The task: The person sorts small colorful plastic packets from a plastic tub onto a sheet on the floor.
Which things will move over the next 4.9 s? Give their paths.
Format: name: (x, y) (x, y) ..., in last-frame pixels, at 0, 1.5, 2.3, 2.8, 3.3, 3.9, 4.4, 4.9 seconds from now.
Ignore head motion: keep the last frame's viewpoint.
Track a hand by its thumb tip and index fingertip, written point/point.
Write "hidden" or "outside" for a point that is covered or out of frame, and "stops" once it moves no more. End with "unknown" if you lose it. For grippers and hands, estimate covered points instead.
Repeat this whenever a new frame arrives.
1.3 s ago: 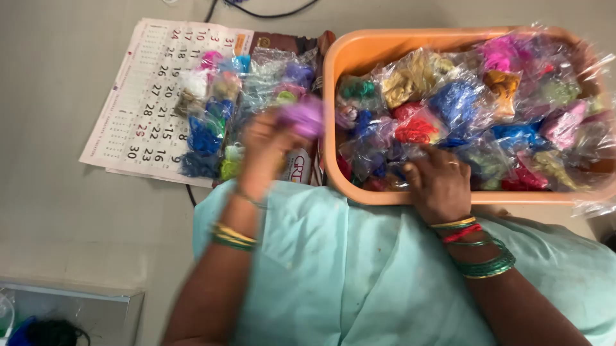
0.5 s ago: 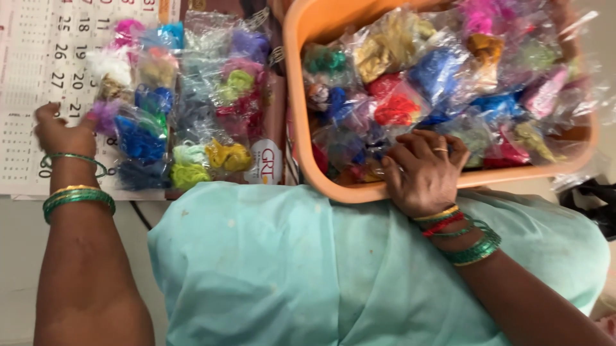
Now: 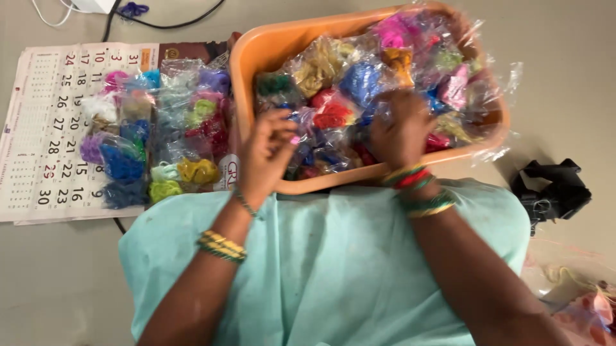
light pink thread packet: (454, 86) (90, 163) (108, 169) stops
khaki thread packet: (454, 128) (454, 128) (454, 128) (456, 109) (451, 101) (323, 133) (75, 110) (74, 102)
left hand: (295, 140)/(288, 117) (69, 159)/(70, 161) (137, 147)/(97, 125) (348, 151)/(343, 130) (346, 155)/(347, 148) (330, 149)/(326, 131) (73, 108)/(88, 106) (73, 111)/(65, 115)
right hand: (379, 118)/(381, 100) (351, 138)/(356, 130) (356, 136)/(362, 117) (467, 122)/(461, 117) (458, 114)/(458, 111) (355, 141)/(382, 98) (350, 137)/(355, 117) (343, 142)/(352, 121)

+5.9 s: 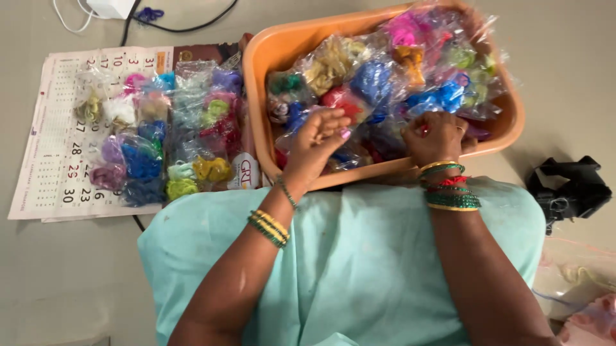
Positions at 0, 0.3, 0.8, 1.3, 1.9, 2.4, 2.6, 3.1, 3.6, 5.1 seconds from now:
grey-blue thread packet: (387, 136) (368, 136) (297, 104) (47, 125) (98, 122) stops
pale green thread packet: hidden hidden hidden hidden (423, 136) (423, 136) (423, 136) (423, 136) (407, 134) (80, 101)
left hand: (344, 134)/(340, 113) (373, 150)/(362, 116) (285, 120)/(269, 98) (47, 142)/(31, 128) (85, 147)/(72, 138) (212, 128)/(193, 108) (299, 147)/(284, 122) (340, 141)/(337, 123) (347, 138)/(337, 124) (76, 111)/(29, 115)
right hand: (402, 128)/(421, 117) (390, 128)/(396, 123) (388, 126)/(389, 115) (378, 135)/(385, 123) (375, 136)/(389, 116) (397, 125)/(408, 104) (460, 113)/(482, 98) (507, 111)/(508, 103) (422, 118)/(424, 114) (367, 147)/(376, 118)

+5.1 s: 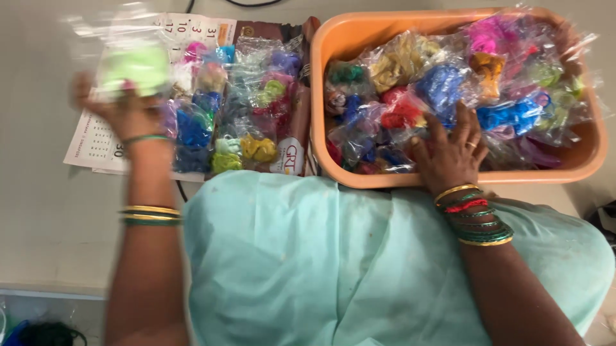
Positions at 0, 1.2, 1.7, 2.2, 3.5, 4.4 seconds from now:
pale green thread packet: (133, 65) (145, 117) stops
cornflower blue thread packet: (442, 90) (442, 90) (442, 90) (424, 108) (135, 146) (132, 143)
left hand: (129, 74)/(85, 74) (197, 87)/(168, 64) (367, 142)/(365, 123) (396, 148)/(368, 93) (117, 144)/(111, 142) (279, 157)/(254, 125)
right hand: (408, 145)/(422, 115) (417, 146)/(431, 125) (424, 113)/(494, 82) (451, 102)/(456, 98) (391, 165)/(395, 162) (436, 117)/(463, 88)

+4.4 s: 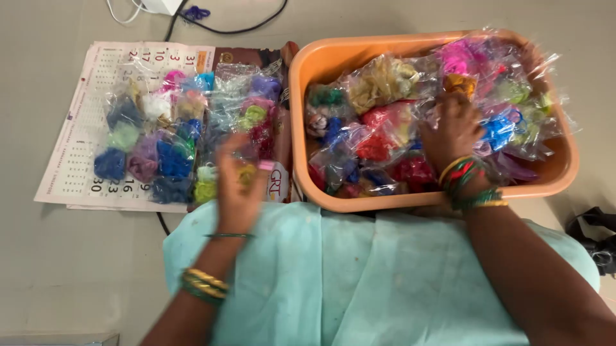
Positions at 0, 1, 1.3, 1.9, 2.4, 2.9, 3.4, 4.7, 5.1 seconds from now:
rust orange thread packet: (459, 86) (354, 173) (146, 145) (111, 172) (109, 179) stops
crimson thread packet: (387, 117) (387, 117) (387, 117) (387, 117) (400, 112) (439, 120) (404, 139) (153, 171) (150, 175)
left hand: (267, 167)/(241, 136) (347, 176)/(349, 155) (156, 153)/(139, 150) (117, 182)/(66, 177) (367, 151)/(364, 127) (363, 154)/(362, 136) (397, 162)/(375, 112) (142, 180)/(137, 165) (147, 155)/(125, 133)
right hand: (419, 124)/(443, 96) (383, 158)/(398, 121) (391, 154)/(398, 149) (392, 154)/(400, 153) (410, 133)/(412, 119) (462, 103)/(490, 90) (435, 124)/(445, 112) (410, 147)/(421, 131) (407, 147)/(423, 127)

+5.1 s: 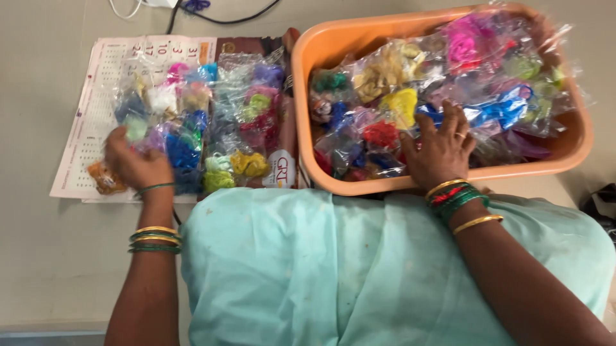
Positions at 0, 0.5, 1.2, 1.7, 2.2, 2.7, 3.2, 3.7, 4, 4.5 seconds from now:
large golden thread packet: (387, 69) (393, 71) (254, 33) (37, 148) (65, 115) (82, 105) (116, 112) stops
pale gold thread packet: hidden hidden (401, 69) (401, 69) (401, 69) (401, 69) (401, 69) (398, 61) (393, 57) (82, 132)
left hand: (148, 152)/(126, 131) (368, 76)/(364, 39) (222, 40)/(210, 29) (37, 155)/(42, 154) (83, 133)/(82, 130) (94, 128)/(79, 125) (92, 109)/(103, 136) (411, 89)/(413, 56) (388, 65)/(387, 66) (68, 134)/(79, 134)
right hand: (402, 137)/(417, 117) (405, 140)/(420, 122) (400, 145)/(412, 132) (402, 159)/(411, 157) (409, 153)/(415, 153) (409, 149)/(415, 148) (402, 153)/(408, 150) (401, 148)/(408, 145) (403, 145)/(409, 144) (407, 155)/(414, 154)

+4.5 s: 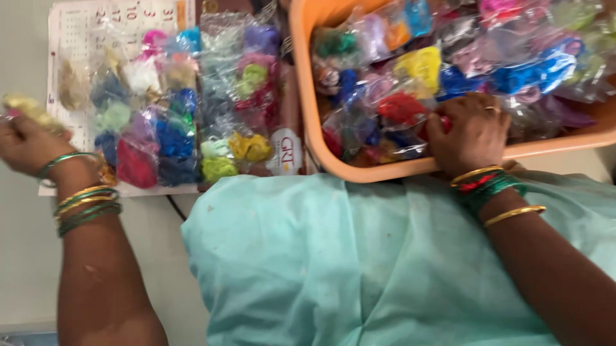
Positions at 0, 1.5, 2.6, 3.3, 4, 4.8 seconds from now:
pale gold thread packet: (35, 112) (72, 126) stops
bright yellow thread packet: (419, 69) (408, 79) (442, 90) outside (63, 116) (76, 148)
left hand: (16, 115)/(30, 113) (390, 105)/(380, 57) (418, 95)/(413, 76) outside (73, 120)/(55, 116) (386, 175)/(384, 157)
right hand: (434, 117)/(441, 116) (417, 137)/(408, 134) (428, 111)/(423, 115) (428, 122)/(431, 119) (430, 120)/(435, 117) (407, 126)/(414, 133)

